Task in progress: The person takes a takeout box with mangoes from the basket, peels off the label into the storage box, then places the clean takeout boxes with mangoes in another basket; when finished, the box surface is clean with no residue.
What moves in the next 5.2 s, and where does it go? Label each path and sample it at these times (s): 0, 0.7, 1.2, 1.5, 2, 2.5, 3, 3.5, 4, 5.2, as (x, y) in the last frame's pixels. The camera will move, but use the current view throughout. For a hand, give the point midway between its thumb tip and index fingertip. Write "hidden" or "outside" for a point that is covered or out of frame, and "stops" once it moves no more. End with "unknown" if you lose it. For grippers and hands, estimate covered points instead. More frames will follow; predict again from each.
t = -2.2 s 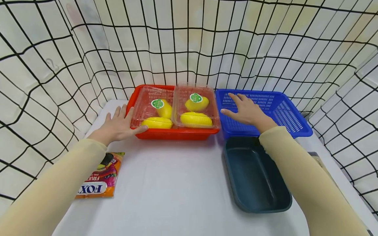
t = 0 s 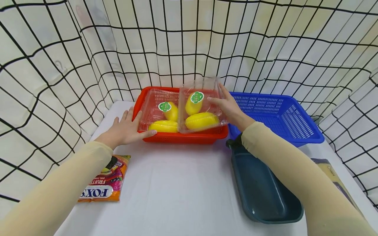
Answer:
clear plastic box with mangoes: (203, 106) (206, 101) (198, 166) (197, 180) (195, 176) (195, 179) (196, 179) (195, 179) (195, 181) (190, 188)
round green label sticker: (197, 98) (205, 90) (196, 150) (193, 166) (193, 164) (195, 169) (195, 168) (195, 168) (192, 170) (189, 176)
right hand: (207, 90) (221, 85) (213, 142) (208, 158) (206, 160) (207, 164) (208, 165) unknown

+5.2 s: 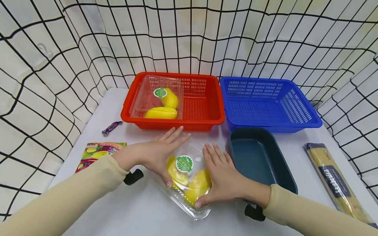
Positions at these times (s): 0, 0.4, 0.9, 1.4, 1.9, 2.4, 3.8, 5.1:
clear plastic box with mangoes: (185, 176) (184, 177) (185, 170) (189, 165) (188, 166) (189, 166) hidden (188, 166)
right hand: (192, 173) (191, 173) (193, 168) (196, 164) (191, 164) (175, 161) (174, 165) (175, 158)

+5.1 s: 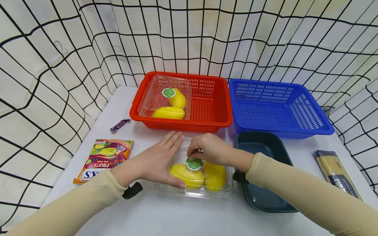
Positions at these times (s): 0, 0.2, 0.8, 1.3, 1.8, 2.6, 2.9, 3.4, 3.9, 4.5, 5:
round green label sticker: (194, 163) (195, 163) (205, 150) (244, 142) (252, 152) (247, 153) stops
right hand: (182, 158) (183, 158) (199, 145) (240, 137) (246, 146) (242, 148) (242, 146) (241, 146) (243, 144) (207, 142) (200, 147)

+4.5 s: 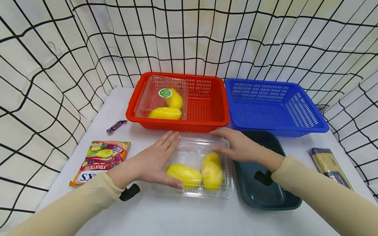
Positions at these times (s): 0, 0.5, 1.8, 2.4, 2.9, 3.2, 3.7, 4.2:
clear plastic box with mangoes: (193, 167) (193, 167) (189, 173) (190, 176) (189, 173) (188, 176) (191, 176) (208, 168)
right hand: (204, 142) (197, 147) (197, 151) (199, 159) (195, 152) (192, 158) (194, 160) (215, 150)

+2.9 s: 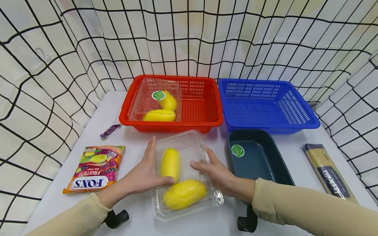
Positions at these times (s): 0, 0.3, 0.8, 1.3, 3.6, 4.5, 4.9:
clear plastic box with mangoes: (184, 174) (184, 177) (186, 178) (203, 168) hidden (250, 100) (248, 101)
left hand: (158, 157) (160, 157) (162, 157) (161, 131) (131, 110) unknown
right hand: (189, 153) (187, 159) (188, 161) (209, 150) unknown

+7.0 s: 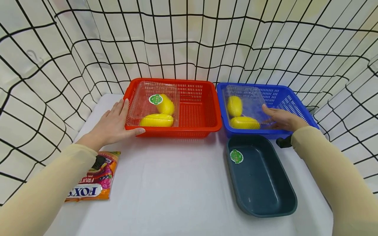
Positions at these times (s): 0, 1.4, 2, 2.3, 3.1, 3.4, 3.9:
clear plastic box with mangoes: (154, 104) (154, 104) (154, 104) (154, 105) (152, 99) (153, 95) (179, 87)
right hand: (255, 108) (180, 85) (167, 96) (163, 100) (157, 91) (160, 87) (179, 82)

